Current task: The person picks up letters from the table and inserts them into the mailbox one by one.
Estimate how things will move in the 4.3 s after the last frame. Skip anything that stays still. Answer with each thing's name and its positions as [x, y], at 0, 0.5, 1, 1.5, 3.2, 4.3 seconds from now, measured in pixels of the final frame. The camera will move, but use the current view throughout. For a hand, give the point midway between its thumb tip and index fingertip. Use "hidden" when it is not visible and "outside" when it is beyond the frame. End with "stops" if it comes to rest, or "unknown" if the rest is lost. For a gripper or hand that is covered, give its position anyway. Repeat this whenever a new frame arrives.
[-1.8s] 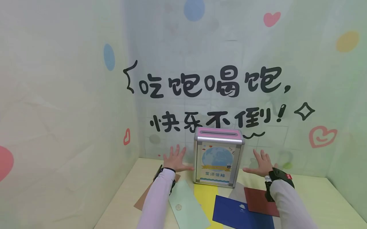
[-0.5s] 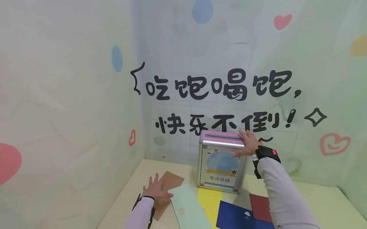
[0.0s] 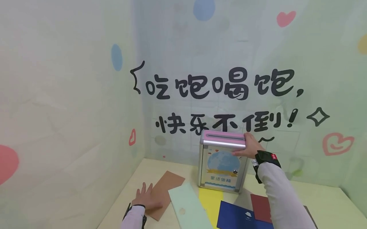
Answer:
brown kraft envelope: [163, 194] [164, 194] [162, 192] [159, 187] [155, 172] [153, 144]
left hand: [156, 191] [151, 197] [152, 198] [147, 191] [142, 180] [151, 161]

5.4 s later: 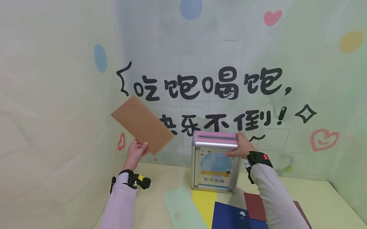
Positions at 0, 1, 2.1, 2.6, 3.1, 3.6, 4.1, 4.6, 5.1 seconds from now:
brown kraft envelope: [143, 125] [168, 106] [197, 104] [209, 108] [214, 111] [218, 114] [219, 115] [220, 117] [224, 121]
left hand: [146, 141] [166, 125] [190, 122] [197, 122] [200, 123] [202, 125] [202, 126] [202, 129] [204, 131]

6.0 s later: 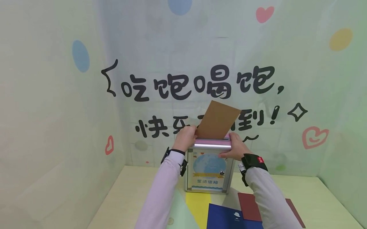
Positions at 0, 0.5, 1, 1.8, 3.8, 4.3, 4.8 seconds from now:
left hand: [194, 133] [190, 126] [194, 136] [195, 139] stops

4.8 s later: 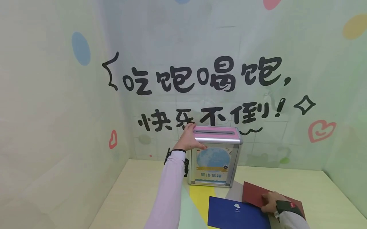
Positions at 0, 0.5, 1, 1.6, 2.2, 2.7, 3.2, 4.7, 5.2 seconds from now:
dark red envelope: hidden [278, 199] [281, 186] [285, 171] [288, 164] [292, 154] [291, 142] [264, 114] [257, 107]

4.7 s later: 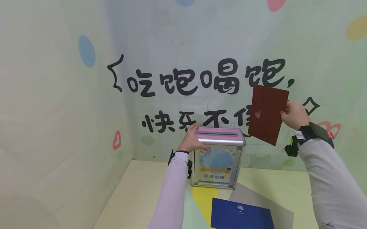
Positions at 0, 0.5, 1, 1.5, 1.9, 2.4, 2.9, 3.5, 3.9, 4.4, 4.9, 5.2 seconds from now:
dark red envelope: [268, 114] [261, 107] [255, 100] [245, 96] [237, 99] [233, 101] [230, 106] [227, 108] [224, 113] [222, 118] [219, 120] [218, 121]
right hand: [275, 111] [268, 106] [262, 99] [251, 96] [244, 97] [240, 99] [238, 102] [234, 102] [230, 106] [228, 114] [227, 120] [226, 123]

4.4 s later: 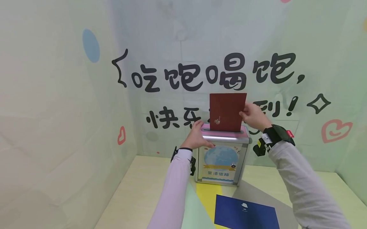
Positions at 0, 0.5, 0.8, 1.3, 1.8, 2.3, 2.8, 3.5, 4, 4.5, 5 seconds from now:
mint green envelope: [194, 207] [194, 207] [194, 207] [194, 207] [194, 207] [194, 207] [194, 207] [194, 207] [194, 207] [192, 217] [190, 215]
right hand: [234, 111] [232, 117] [232, 120] [235, 118] [232, 130] [231, 135] stops

